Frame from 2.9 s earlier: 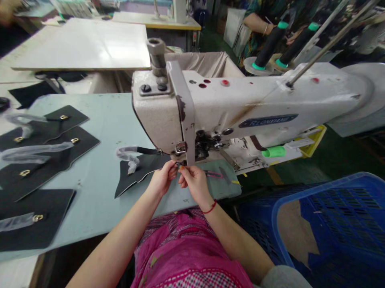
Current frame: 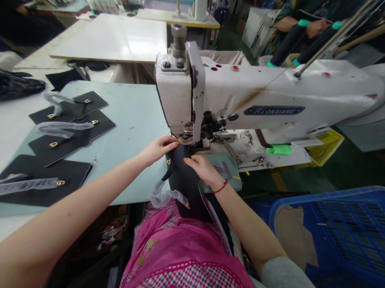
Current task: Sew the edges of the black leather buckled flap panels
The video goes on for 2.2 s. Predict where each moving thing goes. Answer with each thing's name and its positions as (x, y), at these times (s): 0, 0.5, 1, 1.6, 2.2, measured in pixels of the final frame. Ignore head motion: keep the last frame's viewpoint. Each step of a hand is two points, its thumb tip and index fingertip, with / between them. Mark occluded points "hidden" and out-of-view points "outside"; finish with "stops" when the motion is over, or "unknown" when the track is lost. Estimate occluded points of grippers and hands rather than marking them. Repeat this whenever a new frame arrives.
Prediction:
black leather flap panel with gold buckles and plastic-wrapped handle: (186, 182) (184, 191) (182, 192) (183, 188) (181, 174)
left hand: (178, 145)/(178, 143) (179, 174)/(177, 170) (180, 173)/(176, 168) (181, 169)/(181, 164) (179, 154)/(180, 152)
right hand: (185, 159)/(190, 168) (186, 180)/(184, 184) (188, 180)/(187, 187) (187, 173)/(186, 180) (184, 158)/(183, 166)

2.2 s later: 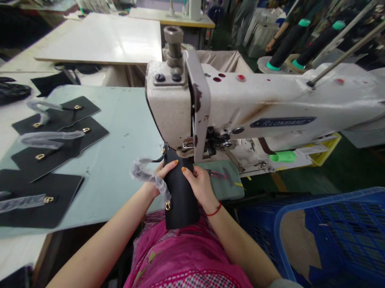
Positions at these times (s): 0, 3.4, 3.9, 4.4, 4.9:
black leather flap panel with gold buckles and plastic-wrapped handle: (180, 186) hidden hidden (169, 165) (171, 166)
right hand: (183, 169)/(182, 176) (179, 165)/(174, 173) (177, 172)/(171, 177) (181, 160)/(181, 170) (181, 161)/(184, 171)

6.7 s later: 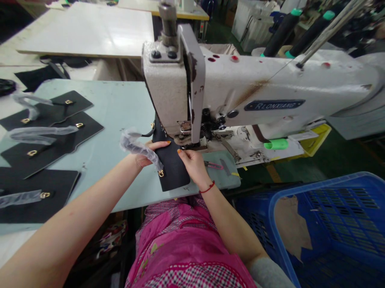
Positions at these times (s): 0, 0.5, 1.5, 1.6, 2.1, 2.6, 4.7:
left hand: (170, 146)/(174, 143) (172, 156)/(175, 151) (175, 154)/(175, 150) (174, 152)/(175, 148) (168, 141)/(164, 129) (159, 134)/(159, 129) unknown
right hand: (178, 150)/(182, 164) (189, 148)/(193, 154) (188, 148)/(192, 155) (188, 148)/(190, 156) (184, 154)/(183, 162) (181, 163)/(182, 170) (186, 165)/(185, 177)

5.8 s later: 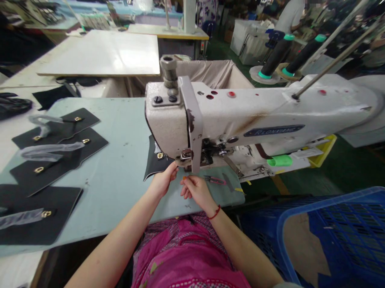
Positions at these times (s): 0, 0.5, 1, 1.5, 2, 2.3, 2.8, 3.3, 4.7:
black leather flap panel with gold buckles and plastic-wrapped handle: (159, 156) (153, 161) (153, 170) (153, 179) (147, 185) (147, 185) (147, 184) (147, 183) (148, 180)
left hand: (178, 163)/(172, 173) (177, 162)/(179, 169) unknown
right hand: (183, 177)/(180, 185) (183, 188)/(181, 196) (195, 177)/(189, 179) (178, 171)/(184, 184) (183, 173)/(189, 184) (184, 168)/(191, 179) (186, 172)/(189, 183) (186, 171)/(190, 183) (183, 165)/(186, 178)

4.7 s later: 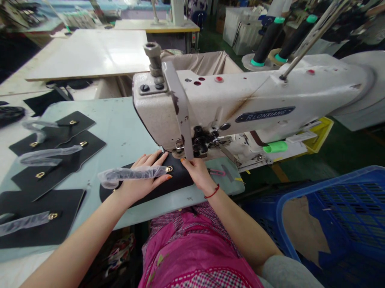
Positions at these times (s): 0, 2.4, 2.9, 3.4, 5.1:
black leather flap panel with gold buckles and plastic-wrapped handle: (148, 176) (138, 173) (135, 171) (147, 169) (136, 173)

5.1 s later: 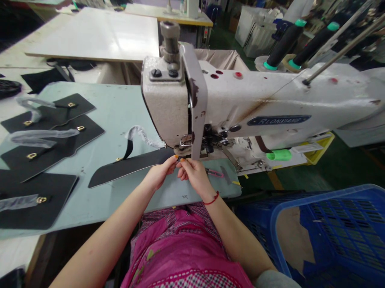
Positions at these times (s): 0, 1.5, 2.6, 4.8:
black leather flap panel with gold buckles and plastic-wrapped handle: (134, 166) (147, 191) (164, 201) (136, 208)
left hand: (177, 157)/(174, 167) (178, 157)/(186, 171) (181, 157)/(183, 147) (137, 173)/(138, 162)
right hand: (181, 158)/(177, 167) (182, 175)/(184, 187) (177, 161)/(182, 173) unknown

